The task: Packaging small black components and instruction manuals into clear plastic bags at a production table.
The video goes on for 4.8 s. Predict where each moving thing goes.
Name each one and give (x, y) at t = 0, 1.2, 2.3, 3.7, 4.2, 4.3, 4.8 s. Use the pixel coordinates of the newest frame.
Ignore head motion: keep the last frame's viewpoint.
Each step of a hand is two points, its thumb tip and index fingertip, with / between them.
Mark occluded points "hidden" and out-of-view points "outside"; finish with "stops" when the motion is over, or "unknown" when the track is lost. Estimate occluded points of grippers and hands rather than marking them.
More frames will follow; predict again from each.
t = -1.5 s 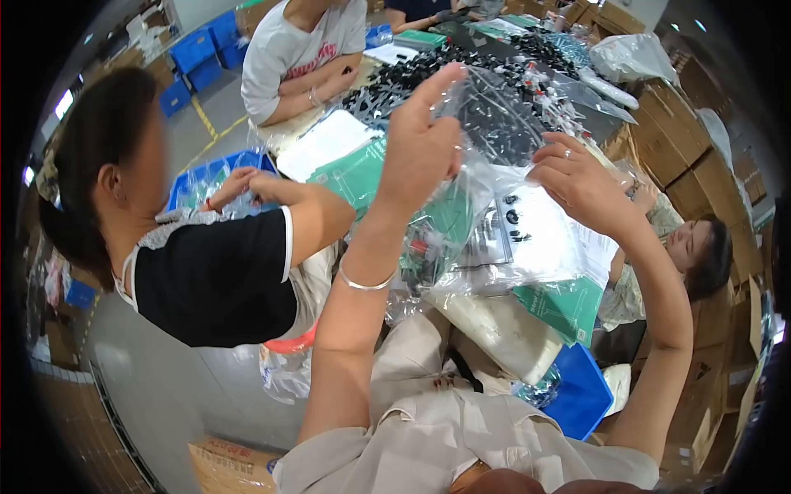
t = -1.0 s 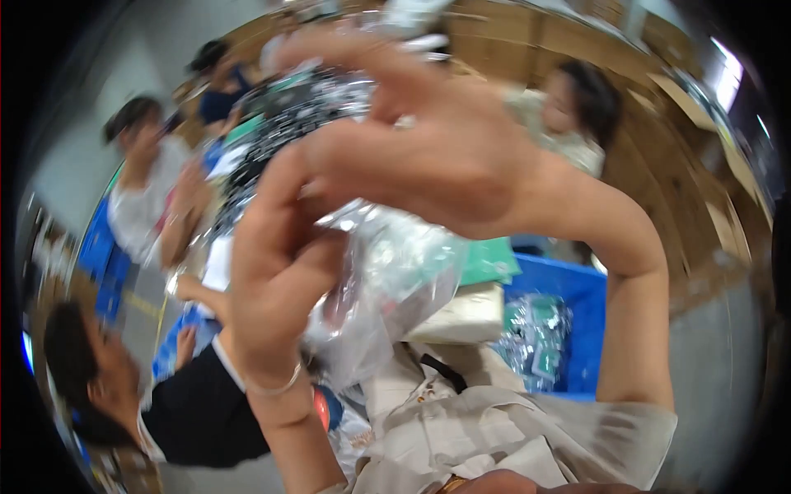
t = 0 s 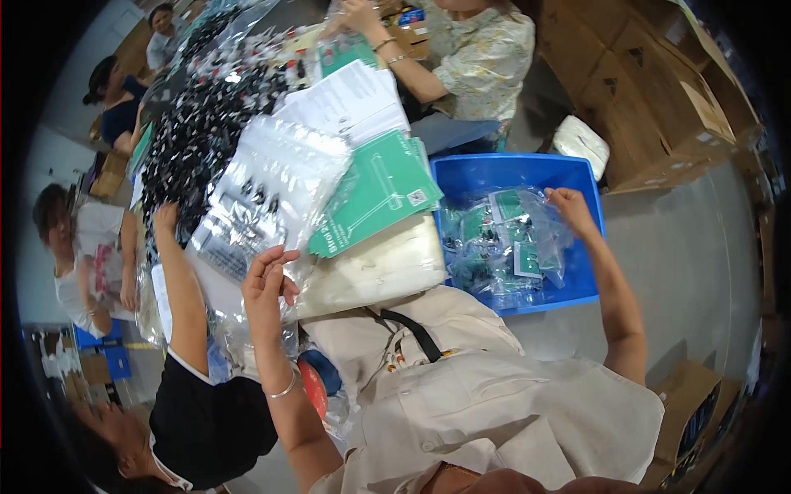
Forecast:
clear printed plastic bag: (266, 204) (235, 242) (236, 276) (238, 279) (263, 234) (265, 245) (270, 234)
left hand: (276, 265)/(281, 249) (293, 189)/(285, 187) (271, 223)/(277, 222) (259, 231)/(257, 220) (254, 247)/(241, 216) (252, 245)/(238, 212) (250, 244)/(242, 207)
right hand: (547, 192)/(547, 205) (265, 170)/(266, 157) (260, 219)/(278, 220) (259, 212)/(284, 224) (286, 195)/(294, 187) (263, 222)/(252, 207) (334, 164)/(323, 152)

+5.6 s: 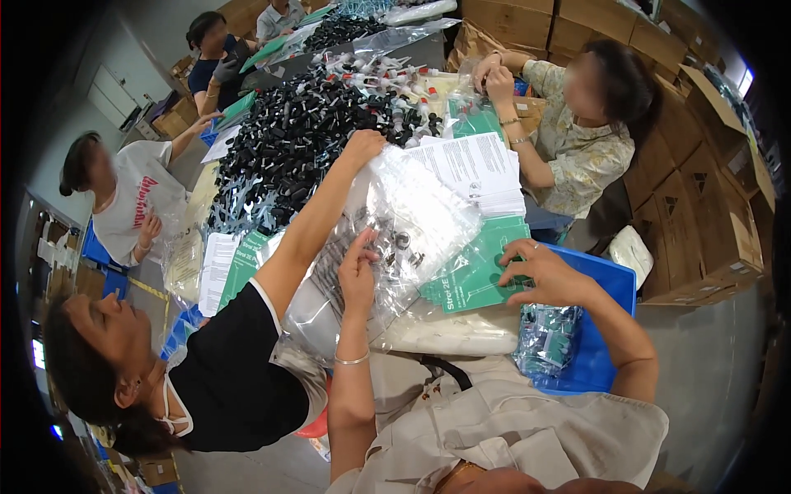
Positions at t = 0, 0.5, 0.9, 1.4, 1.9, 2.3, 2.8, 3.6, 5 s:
clear printed plastic bag: (386, 266) (386, 263) (386, 265) (389, 269) (386, 267) (383, 268) (381, 270) (370, 284) (330, 311)
green instruction manual: (480, 269) (477, 267) (481, 267) (483, 298) (483, 113) (466, 163) (480, 160) (309, 145) (389, 218)
white instruction sheet: (473, 170) (473, 170) (473, 170) (473, 170) (473, 170) (473, 170) (454, 149) (258, 187) (389, 287)
left hand: (364, 262)/(369, 230) (365, 259)/(369, 229) (366, 261)/(369, 230) (366, 260)/(370, 231) (365, 258)/(365, 227) (364, 263)/(365, 232) (364, 260)/(367, 231) (378, 253)/(380, 237) (319, 289)/(295, 257)
right hand: (513, 305)/(507, 283) (504, 305)/(501, 277) (515, 284)/(506, 276) (518, 317)/(507, 299) (533, 140)/(522, 121) (489, 196)/(479, 183) (501, 177)/(498, 173) (364, 160)/(343, 142) (421, 187)/(410, 184)

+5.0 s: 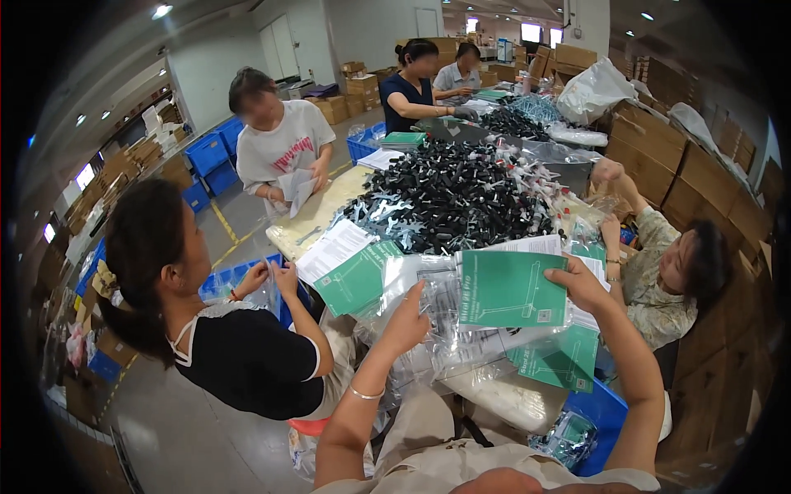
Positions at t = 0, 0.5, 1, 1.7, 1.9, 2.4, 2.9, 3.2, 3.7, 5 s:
clear printed plastic bag: (420, 336) (399, 348) (419, 356) (420, 365) (431, 367) (437, 325) (440, 328) (435, 328) stops
green instruction manual: (512, 289) (475, 313) (457, 354) (444, 365) (439, 368) (434, 334) (417, 337) stops
white instruction sheet: (507, 329) (415, 317) (384, 359) (378, 371) (391, 373) (399, 337) (384, 329) (381, 325) (376, 326) (376, 334)
handful of black components: hidden hidden hidden hidden hidden hidden hidden (521, 236) (511, 221) (481, 236)
left hand: (422, 315)/(419, 280) (396, 341)/(397, 299) (438, 363)/(445, 315) (455, 368)/(458, 315) (473, 372)/(479, 320) (495, 323)/(499, 280) (494, 312)/(502, 279) stops
right hand: (545, 278)/(538, 272) (510, 293)/(501, 293) (476, 334)/(473, 340) (484, 353)/(482, 362) (474, 357)/(470, 360) (487, 327)/(483, 323) (523, 235)/(528, 228) (516, 241)/(518, 233) (498, 201)/(504, 213) (480, 239)/(480, 233)

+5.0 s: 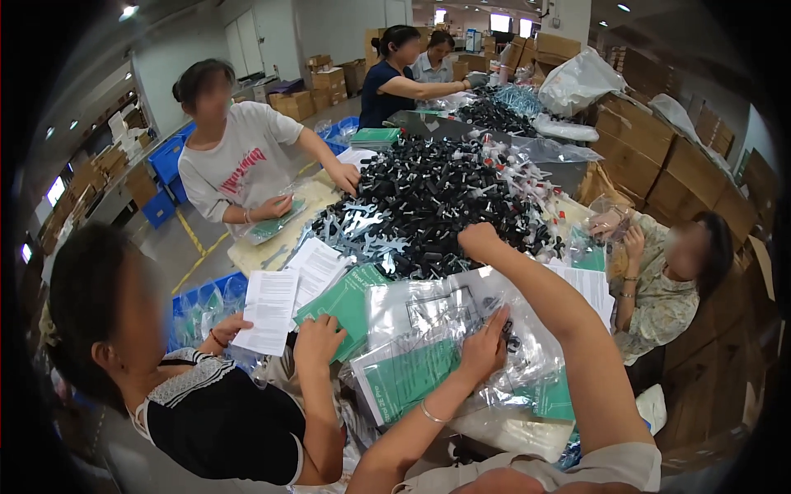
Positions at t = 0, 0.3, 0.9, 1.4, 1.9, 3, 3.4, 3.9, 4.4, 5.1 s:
clear printed plastic bag: (426, 364) (426, 367) (422, 363) (444, 339) (440, 348) (428, 348) (432, 348) (437, 343) (436, 344) (447, 348)
green instruction manual: (412, 377) (410, 377) (401, 373) (431, 342) (431, 350) (425, 352) (422, 350) (421, 348) (420, 349) (432, 349)
white instruction sheet: (367, 389) (363, 388) (360, 387) (384, 343) (382, 355) (377, 354) (373, 349) hidden hidden hidden
handful of black components: (470, 247) (483, 247) (506, 332) (435, 343) (430, 368) (431, 369) (425, 369) (425, 367) (425, 367) (436, 367)
small flat metal wrench: hidden hidden hidden hidden hidden (384, 249) (415, 220) hidden hidden hidden
small red-capped bottle: hidden hidden hidden hidden hidden hidden hidden (549, 210) (540, 212) (535, 244)
left hand: (496, 340)/(504, 306) (495, 335)/(501, 303) (481, 307)/(484, 274) (524, 306)/(535, 266) (518, 325)/(521, 291) (521, 319)/(520, 305) (510, 326)/(515, 300) (503, 324)/(516, 294) (503, 326)/(513, 294) (520, 321)/(524, 290)
right hand: (469, 251)/(469, 243) (475, 244)/(479, 236) (493, 311)/(485, 314) (504, 319)/(497, 323) (470, 259)/(470, 252) (394, 247)/(394, 243) (426, 208)/(425, 207) (548, 211)/(556, 216) (531, 219)/(537, 224) (557, 200)/(554, 196)

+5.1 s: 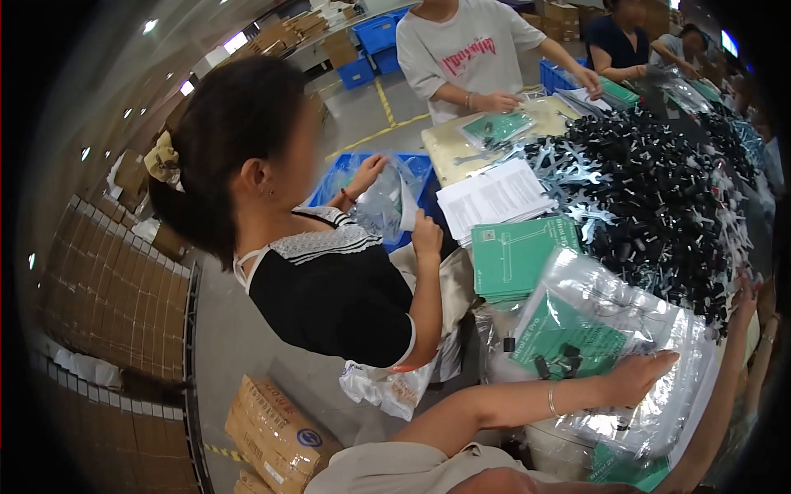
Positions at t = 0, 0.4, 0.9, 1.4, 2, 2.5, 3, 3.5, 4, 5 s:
clear printed plastic bag: (581, 352) (584, 349) (593, 359) (590, 374) (610, 363) hidden hidden outside hidden hidden
green instruction manual: (569, 343) (568, 341) (573, 347) (568, 361) (580, 367) hidden hidden outside hidden hidden
small red-capped bottle: (710, 314) (688, 349) hidden hidden (594, 364) hidden hidden hidden hidden hidden
clear printed plastic bag: hidden hidden hidden hidden hidden hidden hidden hidden (636, 438) (582, 423)
left hand: (650, 379)/(676, 353) (651, 363)/(676, 335) (682, 372)/(716, 339) (676, 374)/(715, 344) (657, 304)/(697, 266) unknown
right hand: (745, 282)/(744, 274) (702, 347)/(688, 332) (653, 374)/(652, 354) (720, 351)/(718, 333) (648, 410)/(661, 376) unknown

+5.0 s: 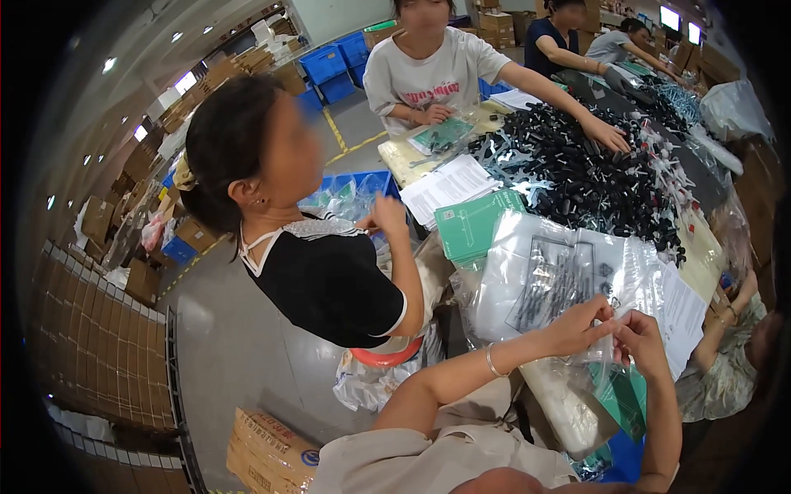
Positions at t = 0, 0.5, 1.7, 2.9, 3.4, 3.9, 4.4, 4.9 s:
clear printed plastic bag: (562, 321) (549, 333) (579, 339) (646, 358) (649, 344) (622, 343) (619, 334) (622, 334)
green instruction manual: (624, 401) (624, 401) (624, 401) (624, 401) (627, 387) (624, 391) (719, 332) (667, 299)
left hand: (613, 329)/(605, 319) (593, 337)/(602, 317) (568, 305)/(569, 302) (539, 295)/(581, 281) (559, 260)/(594, 258) (559, 298)/(581, 297) (557, 296)/(580, 293) (553, 295)/(573, 292)
right hand: (615, 326)/(617, 334) (596, 324)/(602, 331) (583, 326)/(590, 334) (573, 350)/(584, 332) (614, 427)/(632, 404) (611, 429)/(621, 417) (721, 377)/(725, 375) (658, 344)/(659, 335)

